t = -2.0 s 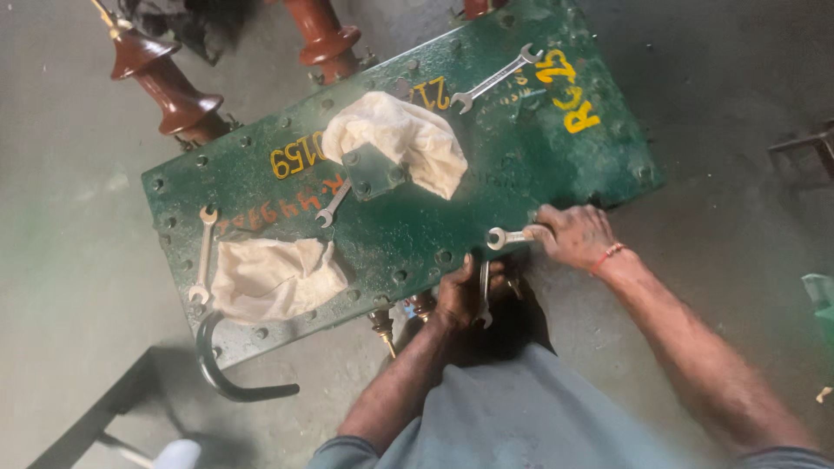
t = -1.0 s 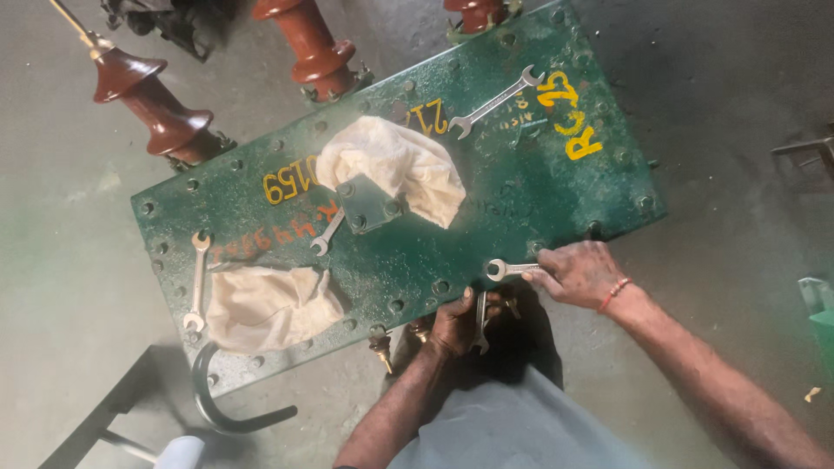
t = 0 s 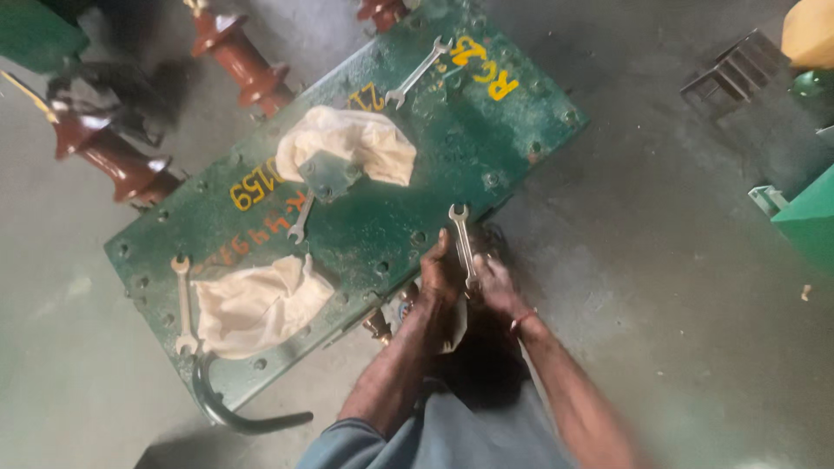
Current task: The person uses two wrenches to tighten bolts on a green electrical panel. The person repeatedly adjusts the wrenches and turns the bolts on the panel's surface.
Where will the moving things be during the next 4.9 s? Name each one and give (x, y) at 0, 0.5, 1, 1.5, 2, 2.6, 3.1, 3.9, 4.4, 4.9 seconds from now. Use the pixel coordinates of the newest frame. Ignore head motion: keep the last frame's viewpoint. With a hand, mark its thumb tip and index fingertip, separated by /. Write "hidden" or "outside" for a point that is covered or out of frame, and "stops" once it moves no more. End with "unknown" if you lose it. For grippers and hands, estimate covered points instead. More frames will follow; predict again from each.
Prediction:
silver open-end wrench: (465, 246) (507, 236) (486, 236) (422, 284) (496, 211) (479, 206) (474, 198) (473, 227) (505, 232) (488, 218)
silver open-end wrench: (466, 271) (467, 275) (465, 278) (465, 257) (473, 271) (465, 273) (458, 265) (458, 254) (465, 277) (465, 271)
left hand: (441, 229)/(461, 223) (444, 244)/(468, 245) (440, 249)/(468, 251) (438, 239)/(458, 242) (450, 242)/(473, 242) (440, 243)/(461, 245) (432, 235)/(449, 231) (434, 218)/(458, 224) (445, 249)/(473, 258) (441, 240)/(466, 247)
right hand: (474, 257)/(472, 271) (523, 242)/(522, 252) (494, 236)/(510, 254) (442, 287)/(435, 307) (501, 206)/(521, 208) (488, 200)/(509, 195) (476, 197)/(487, 183) (477, 237)/(488, 245) (515, 237)/(536, 244) (498, 211)/(511, 213)

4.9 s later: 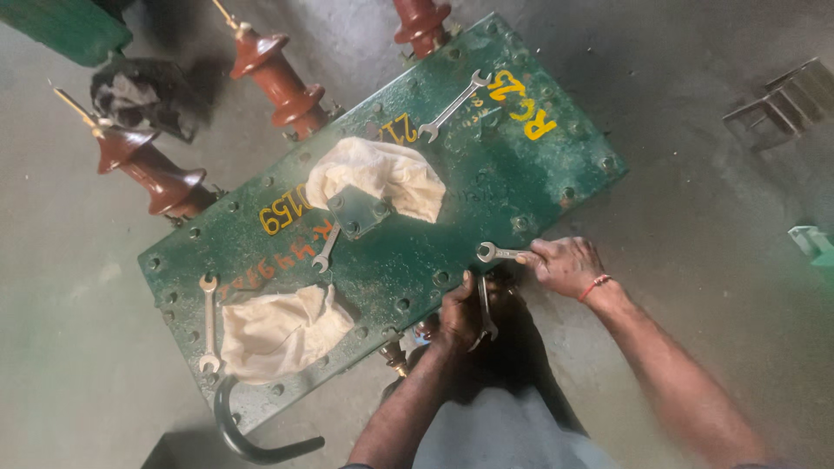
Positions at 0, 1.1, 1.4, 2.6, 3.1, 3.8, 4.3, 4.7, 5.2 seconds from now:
silver open-end wrench: (513, 254) (511, 256) (513, 247) (511, 248) (493, 270) (513, 261) (421, 350) (544, 344) (557, 373)
silver open-end wrench: (485, 302) (483, 310) (483, 295) (481, 300) (480, 289) (484, 309) (478, 297) (467, 311) (491, 290)
left hand: (463, 269)/(488, 278) (462, 279)/(485, 283) (461, 261)/(480, 258) (462, 269)/(485, 275) (463, 250)/(483, 257) (466, 276)/(489, 277) (457, 261)/(474, 264) (459, 271)/(466, 268) (485, 256)/(489, 253)
right hand: (525, 248)/(538, 251) (517, 260)/(542, 260) (517, 244)/(535, 248) (514, 254)/(533, 254) (493, 279)/(502, 291) (516, 270)/(538, 269) (442, 357)/(451, 365) (546, 366)/(560, 368) (563, 382)/(572, 392)

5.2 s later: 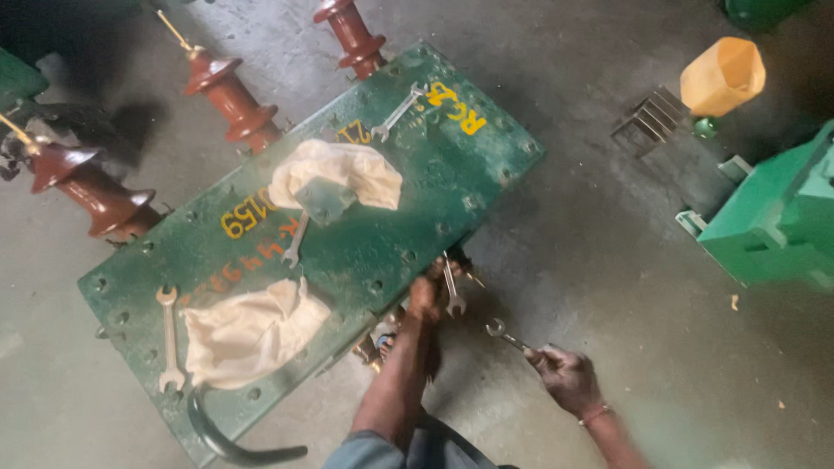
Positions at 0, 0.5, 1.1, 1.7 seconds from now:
silver open-end wrench: (521, 345) (478, 240) (462, 250) (461, 268)
left hand: (441, 251)/(445, 248) (444, 270)/(447, 261) (417, 278)/(441, 274) (428, 260)/(458, 264)
right hand: (529, 351)/(538, 361) (486, 241)/(502, 239) (472, 250)/(481, 251) (465, 276)/(471, 286)

